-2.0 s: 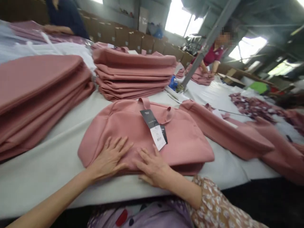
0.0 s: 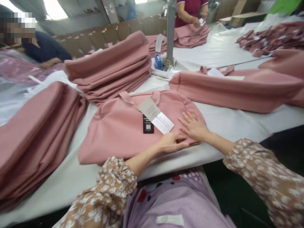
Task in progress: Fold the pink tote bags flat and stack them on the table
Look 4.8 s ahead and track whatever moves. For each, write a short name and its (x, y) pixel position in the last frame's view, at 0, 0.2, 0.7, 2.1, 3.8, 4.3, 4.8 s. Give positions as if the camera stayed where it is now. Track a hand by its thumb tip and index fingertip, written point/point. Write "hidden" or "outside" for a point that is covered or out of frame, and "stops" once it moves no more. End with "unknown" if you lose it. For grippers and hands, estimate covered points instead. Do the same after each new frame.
pink tote bag with hang tags: (140, 127) (144, 125) (152, 125) (148, 137) (152, 126) (145, 128) (147, 130)
left hand: (185, 143)/(186, 136) (161, 129)/(165, 128) (132, 152)/(131, 137) (104, 147)/(84, 144) (131, 158)/(136, 148) (133, 163)/(132, 147) (120, 166)/(126, 161)
right hand: (181, 125)/(178, 117) (179, 127)/(177, 118) (181, 127)/(178, 117) (191, 124)/(201, 114) unknown

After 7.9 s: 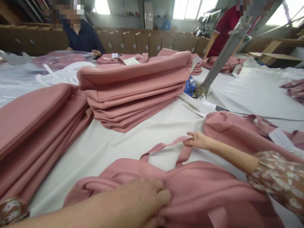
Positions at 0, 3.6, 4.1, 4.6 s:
pink tote bag with hang tags: (173, 196) (144, 177) (155, 182) (159, 177)

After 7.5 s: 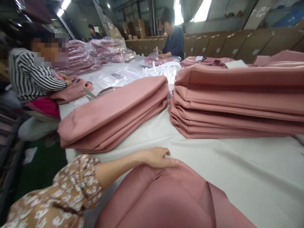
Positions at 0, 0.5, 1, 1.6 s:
pink tote bag with hang tags: (169, 203) (171, 197) (200, 221) outside
left hand: (179, 163)/(171, 157) (171, 162)/(159, 164) (201, 193)/(210, 175) outside/(225, 214)

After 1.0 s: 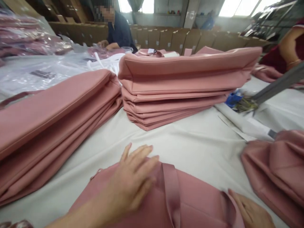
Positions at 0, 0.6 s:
pink tote bag with hang tags: (164, 199) (176, 220)
left hand: (152, 180)/(159, 160) (170, 223)/(180, 183)
right hand: (234, 203)/(226, 196) (230, 190)/(229, 203)

